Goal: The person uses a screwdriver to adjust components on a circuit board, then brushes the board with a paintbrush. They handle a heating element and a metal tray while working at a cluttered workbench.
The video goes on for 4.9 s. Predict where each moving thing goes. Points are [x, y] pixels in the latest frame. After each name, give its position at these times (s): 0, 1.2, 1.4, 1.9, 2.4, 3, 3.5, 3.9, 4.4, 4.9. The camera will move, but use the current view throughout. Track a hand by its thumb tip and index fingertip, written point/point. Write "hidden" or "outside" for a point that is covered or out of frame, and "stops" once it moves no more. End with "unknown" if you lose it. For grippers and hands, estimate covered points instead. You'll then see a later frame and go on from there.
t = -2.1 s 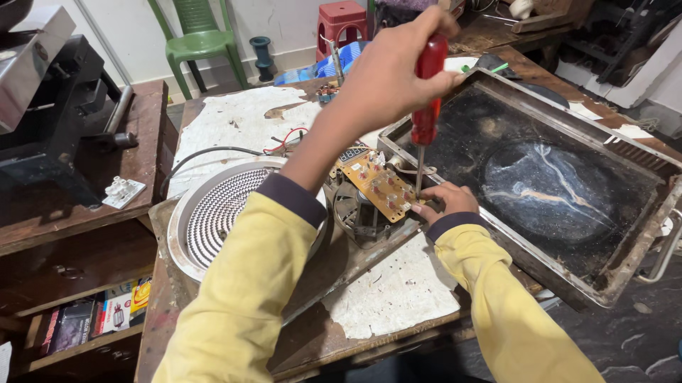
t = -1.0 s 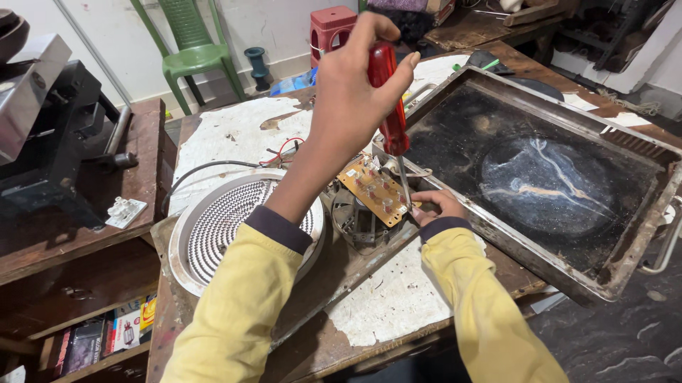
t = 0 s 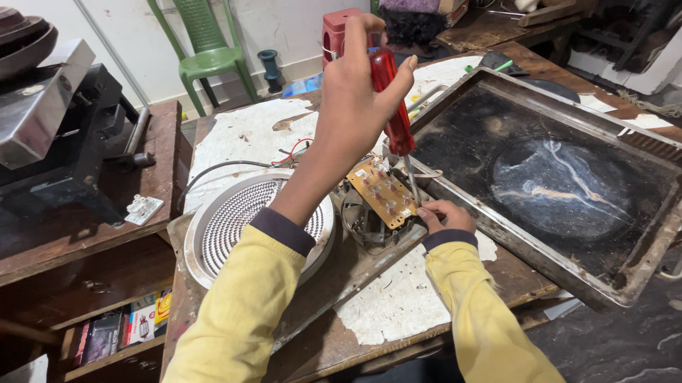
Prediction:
red-handled screwdriver: [399, 128] [464, 192] [422, 224] [418, 243] [341, 194] [247, 174] [232, 176] [230, 171] [234, 170] [252, 169]
yellow circuit board with digit display: [382, 191] [382, 191] [382, 191] [382, 191] [382, 191] [375, 194] [372, 193] [369, 192] [363, 183] [360, 177]
left hand: [413, 61]/[379, 25] [482, 216]/[491, 150] [439, 239]/[432, 193] [432, 277]/[412, 234] [322, 196]/[290, 175] [215, 168]/[188, 162] [186, 165]/[178, 175] [190, 156]/[181, 167] [198, 165]/[189, 170] [228, 179]/[221, 172]
right hand: [419, 210]/[423, 206] [459, 254]/[463, 244] [456, 254]/[463, 248] [460, 254]/[470, 245] [472, 241]/[482, 242] [395, 219]/[415, 203] [394, 222]/[411, 205] [395, 219]/[414, 189] [393, 206]/[412, 178] [390, 206]/[405, 180]

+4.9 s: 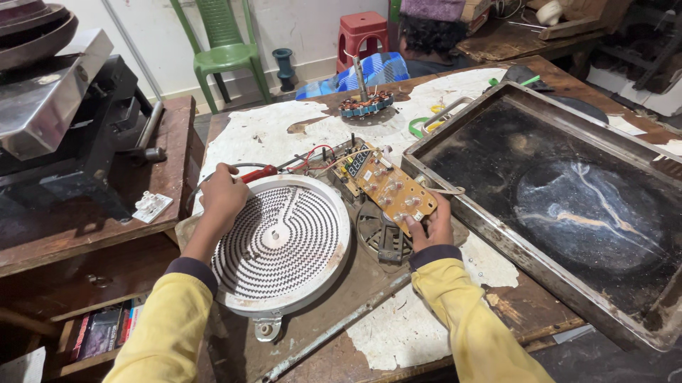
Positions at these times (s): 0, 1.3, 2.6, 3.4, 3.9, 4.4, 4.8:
left hand: [239, 182]/[233, 174] [367, 162]/[366, 148] [362, 166]/[353, 150] [367, 173]/[364, 150] [367, 170]/[367, 135] [367, 174]/[370, 138] [366, 178]/[367, 145]
right hand: [408, 218]/[426, 190] [431, 232]/[421, 199] [405, 228]/[399, 198] [417, 230]/[404, 196] stops

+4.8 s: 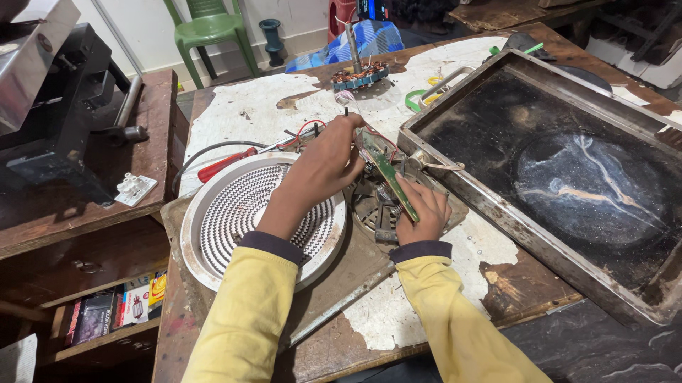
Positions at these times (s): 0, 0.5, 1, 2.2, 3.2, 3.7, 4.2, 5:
yellow circuit board with digit display: [389, 176] [386, 175] [389, 174] [389, 174] [390, 175] [388, 176] [386, 177] [402, 167]
left hand: [360, 158]/[360, 122] [358, 159]/[354, 126] [358, 157]/[354, 130] [363, 157]/[361, 116] [362, 159]/[358, 120] [361, 159]/[356, 128] [360, 164]/[350, 135] [355, 126]/[345, 90]
right hand: [410, 211]/[398, 176] [410, 208]/[397, 176] [410, 208]/[397, 175] [412, 210]/[400, 177] [414, 210]/[401, 178] [413, 212]/[401, 178] [412, 216]/[400, 180] [417, 200]/[425, 182]

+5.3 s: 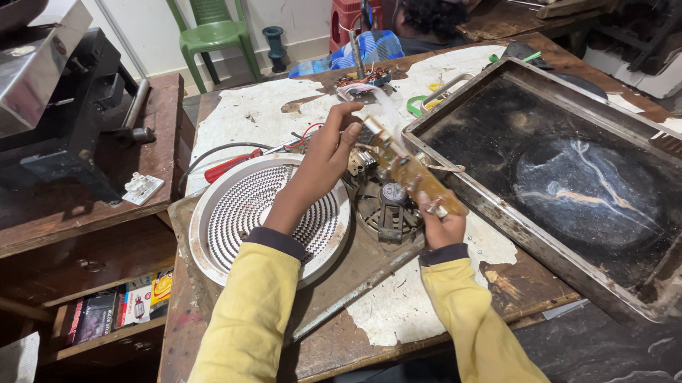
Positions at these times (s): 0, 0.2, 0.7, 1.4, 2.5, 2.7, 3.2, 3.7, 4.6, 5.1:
yellow circuit board with digit display: [413, 173] [415, 173] [421, 176] [444, 203] [436, 222] [439, 223] [446, 222] [452, 222] [416, 235] [413, 241]
left hand: [359, 126]/[361, 107] [369, 140]/[369, 114] [379, 136]/[375, 98] [419, 151]/[420, 121] [412, 194]/[405, 156] [412, 192]/[400, 146] [421, 191]/[409, 147] [424, 192]/[417, 146] [271, 193]/[249, 157] [271, 197]/[264, 165]
right hand: [422, 197]/[425, 186] [431, 198]/[434, 185] [434, 208]/[434, 199] [517, 245]/[444, 218] [503, 237]/[434, 216] [509, 237]/[440, 216] [512, 232]/[445, 213] [521, 231]/[454, 207] [481, 236]/[423, 232] [483, 237]/[424, 237]

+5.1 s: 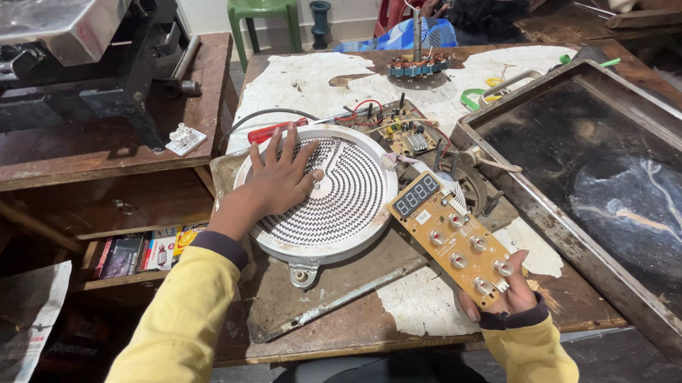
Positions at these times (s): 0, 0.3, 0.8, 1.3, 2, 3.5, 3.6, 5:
yellow circuit board with digit display: [453, 239] [456, 234] [475, 227] [479, 226] [468, 223] [450, 212] stops
metal tray with black glass and handles: [607, 191] [607, 191] [607, 191] [607, 191] [607, 191] [607, 191] [607, 191] [589, 186]
left hand: [317, 172]/[313, 141] [318, 171]/[311, 133] [413, 328]/[446, 293] [396, 334]/[431, 283] [423, 355]/[433, 282] [484, 301]/[517, 266] [481, 301]/[514, 266] [663, 356]/[672, 314]
right hand: [527, 249]/[463, 238] [526, 247]/[468, 231] [547, 241]/[481, 224] [578, 259]/[484, 224] [559, 294]/[502, 258] outside/[620, 379] outside/[627, 379] outside

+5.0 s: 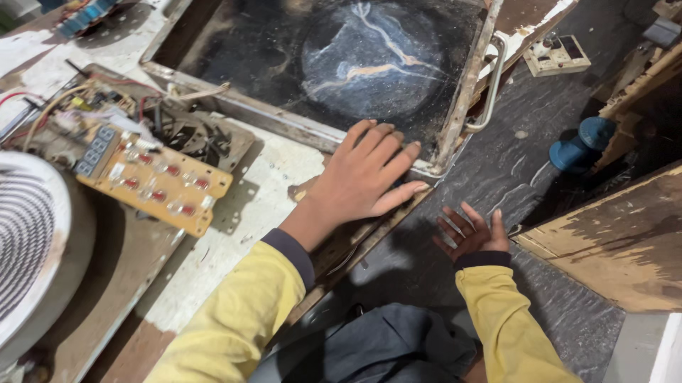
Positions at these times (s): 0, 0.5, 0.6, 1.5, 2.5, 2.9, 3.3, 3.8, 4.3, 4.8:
yellow circuit board with digit display: [152, 179] [152, 179] [152, 179] [152, 179] [152, 179] [152, 179] [152, 179] [152, 179] [152, 179] [165, 173]
metal tray with black glass and handles: [332, 59] [328, 46] [322, 37] [330, 9] [357, 14] [357, 18] [343, 11] [336, 9] stops
red-handled paintbrush: hidden hidden hidden hidden hidden hidden hidden [514, 179] [375, 136] [61, 128]
left hand: [424, 184]/[415, 145] [411, 176]/[411, 130] [410, 161]/[409, 114] [456, 103]/[445, 59] [445, 109]/[448, 63] [445, 106]/[447, 62] [443, 114]/[446, 63] [450, 192]/[512, 207] [368, 152]/[388, 132] [64, 156]/outside
right hand: [501, 211]/[461, 204] [488, 221]/[454, 215] [490, 221]/[455, 216] [480, 215]/[450, 207] [443, 172]/[433, 176] [423, 172]/[417, 177] [427, 188]/[422, 192] [475, 229]/[468, 222] [402, 221]/[389, 208] [260, 175]/[283, 131]

